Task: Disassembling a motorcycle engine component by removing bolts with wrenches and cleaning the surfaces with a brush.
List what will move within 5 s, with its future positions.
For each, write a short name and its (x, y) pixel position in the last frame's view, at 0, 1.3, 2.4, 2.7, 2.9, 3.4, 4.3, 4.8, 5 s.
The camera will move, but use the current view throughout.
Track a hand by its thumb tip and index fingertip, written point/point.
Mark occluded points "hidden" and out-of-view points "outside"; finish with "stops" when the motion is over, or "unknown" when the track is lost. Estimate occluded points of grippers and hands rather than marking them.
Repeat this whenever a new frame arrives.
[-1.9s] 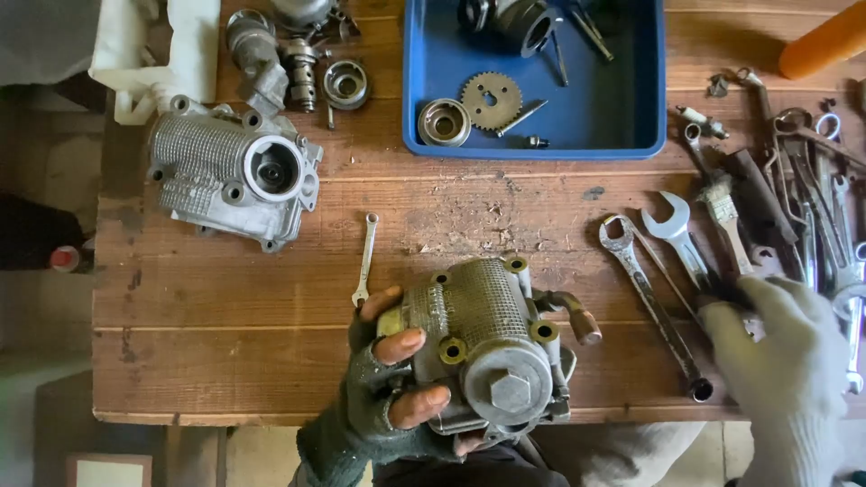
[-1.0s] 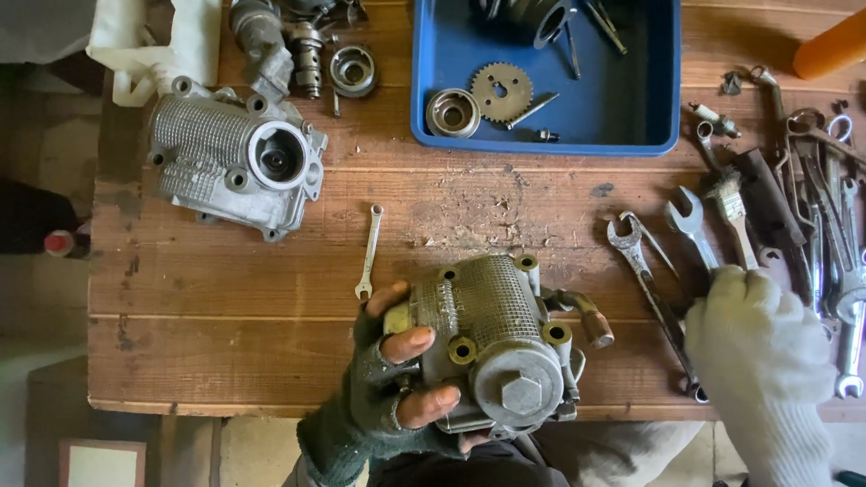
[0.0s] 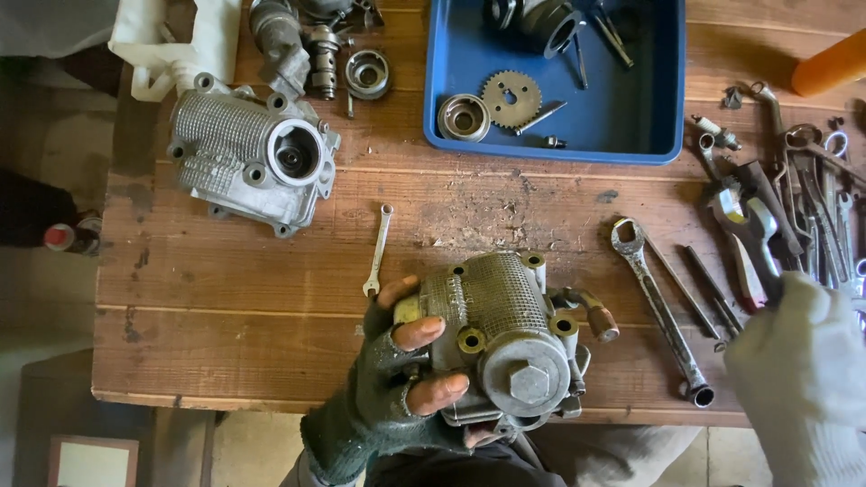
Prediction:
large combination wrench: hidden (756, 414) (709, 370) (699, 352) (683, 354) (678, 358) (672, 371) (745, 417) (780, 367)
left hand: (464, 379)/(459, 384) (468, 368)/(456, 384) (467, 370)/(456, 382) (460, 373)/(456, 383) (464, 371)/(455, 383) (458, 355)/(442, 379) (448, 362)/(428, 317) (490, 435)/(454, 378) (454, 374)/(436, 332)

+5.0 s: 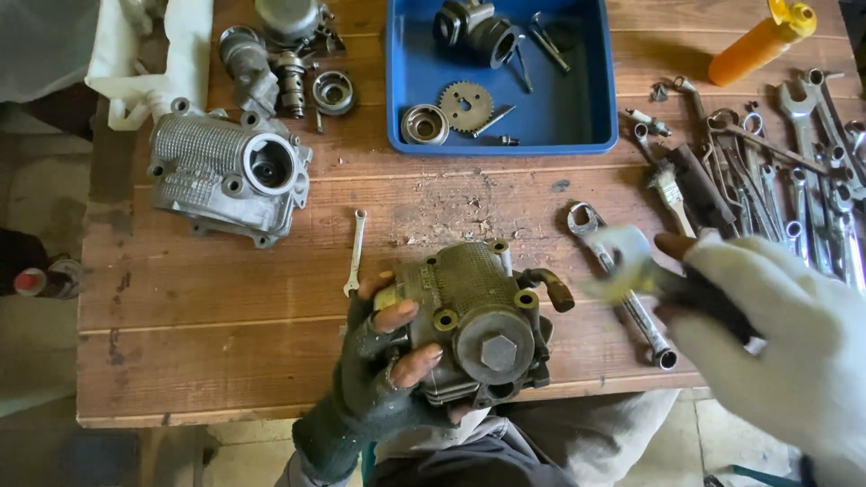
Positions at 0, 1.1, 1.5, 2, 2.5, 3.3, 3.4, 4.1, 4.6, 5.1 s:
dirty cylinder head with hex cap and pipe: (470, 321) (473, 323) (475, 321) (465, 320) (451, 319) (467, 313) stops
large combination wrench: (706, 300) (674, 262) (681, 260) stops
left hand: (433, 349)/(411, 306) (430, 352)/(419, 315) (427, 351)/(432, 354) (418, 351)/(407, 311) (394, 347)/(384, 307) (413, 357)/(420, 351) (412, 357)/(417, 343) (407, 356)/(415, 349) (408, 357)/(414, 350) (416, 357)/(421, 353)
right hand: (670, 308)/(679, 266) (644, 250)/(647, 220) (620, 288)/(625, 267) (550, 314)/(546, 294) (549, 308)/(549, 296) (553, 308)/(553, 291) stops

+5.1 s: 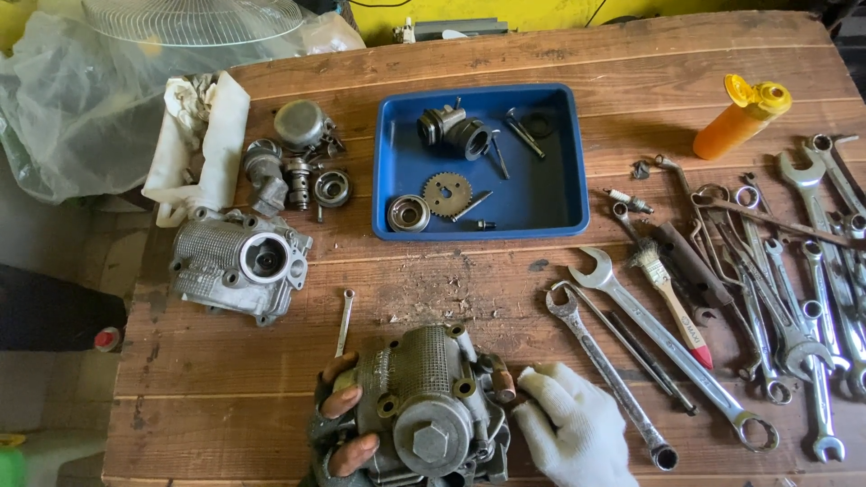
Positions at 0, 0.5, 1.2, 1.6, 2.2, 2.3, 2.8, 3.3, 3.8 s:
dirty cylinder head with hex cap and pipe: (421, 400) (422, 400) (423, 401) (423, 401) (421, 400) (421, 399) (423, 394) (402, 398) (399, 399)
left hand: (372, 443)/(370, 441) (370, 442)/(371, 440) (372, 441)/(371, 437) (369, 444)/(370, 438) (368, 442)/(368, 427) (367, 441)/(365, 418) (355, 440)/(346, 388) (318, 411)/(320, 375) (305, 463)/(303, 433)
right hand: (520, 396)/(520, 380) (523, 396)/(521, 380) (523, 395)/(521, 379) (523, 395)/(522, 379) (522, 397)/(521, 379) (526, 398)/(525, 378) (489, 444)/(509, 365) (481, 455)/(500, 379) (494, 450)/(491, 385)

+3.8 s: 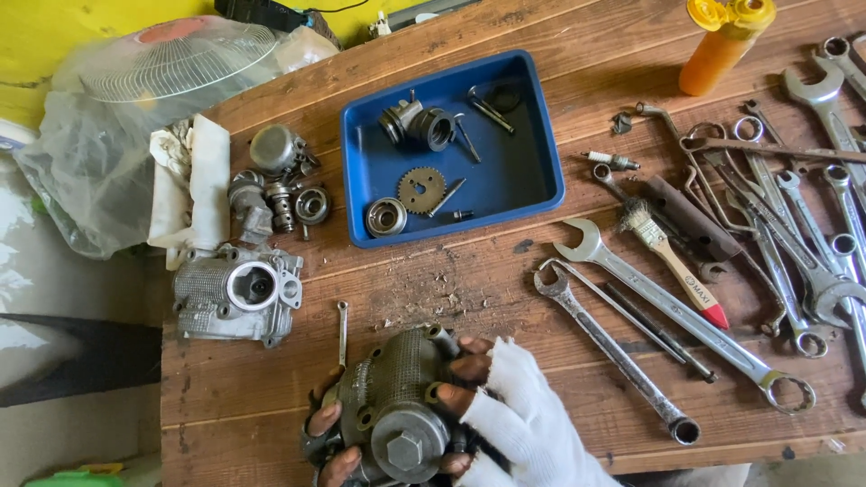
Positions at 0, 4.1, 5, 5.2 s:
left hand: (333, 470)/(326, 443) outside/(315, 462) (366, 475)/(351, 445) (359, 460)/(340, 419)
right hand: (452, 459)/(448, 391) (467, 466)/(454, 397) (595, 441)/(574, 410) (602, 458)/(587, 433)

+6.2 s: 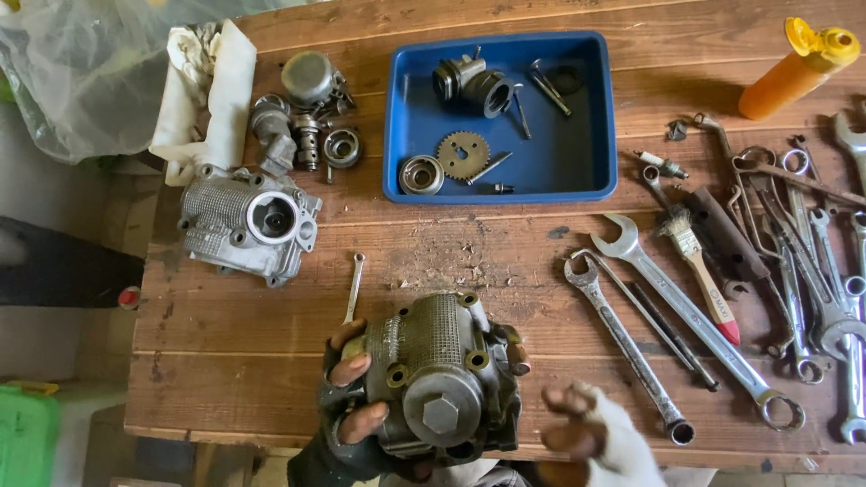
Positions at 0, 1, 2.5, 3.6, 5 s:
dirty cylinder head with hex cap and pipe: (433, 372) (421, 393) (462, 410) (485, 322) (472, 332)
left hand: (381, 404)/(366, 359) (351, 406)/(332, 324) (401, 378)/(430, 384) (425, 339)/(408, 261) (448, 356)/(439, 288)
right hand: (542, 450)/(555, 405) (493, 440)/(515, 335) (498, 474)/(537, 369) (559, 412)/(569, 390) (504, 424)/(518, 404)

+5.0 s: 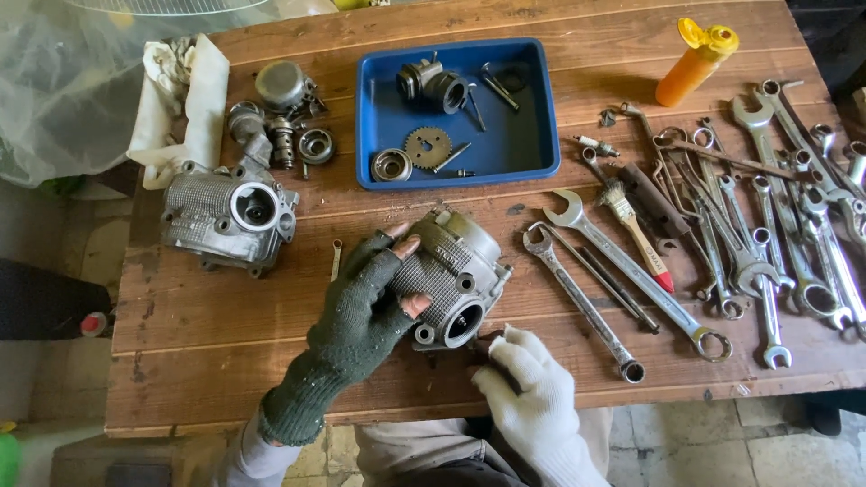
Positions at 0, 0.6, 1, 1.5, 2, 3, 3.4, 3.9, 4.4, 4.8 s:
round metal cap: (391, 166) (391, 166) (391, 166) (391, 166) (398, 165) (393, 139) (442, 287) (486, 366) (475, 331) (461, 319)
left hand: (425, 298)/(413, 240) (417, 285)/(411, 235) (410, 277)/(401, 214) (392, 155)/(384, 133) (414, 174)/(381, 175) (410, 153)/(393, 115) (445, 317)/(451, 239) (483, 385)/(492, 293) (421, 305)/(412, 250) (440, 326)/(424, 247)
right hand: (479, 373)/(490, 353) (470, 359)/(481, 343) (475, 358)/(484, 343) (478, 357)/(484, 344) (479, 356)/(485, 343) (481, 357)/(485, 346) (492, 369)/(513, 319) (472, 405)/(512, 339) (469, 366)/(493, 306) (458, 349)/(474, 307)

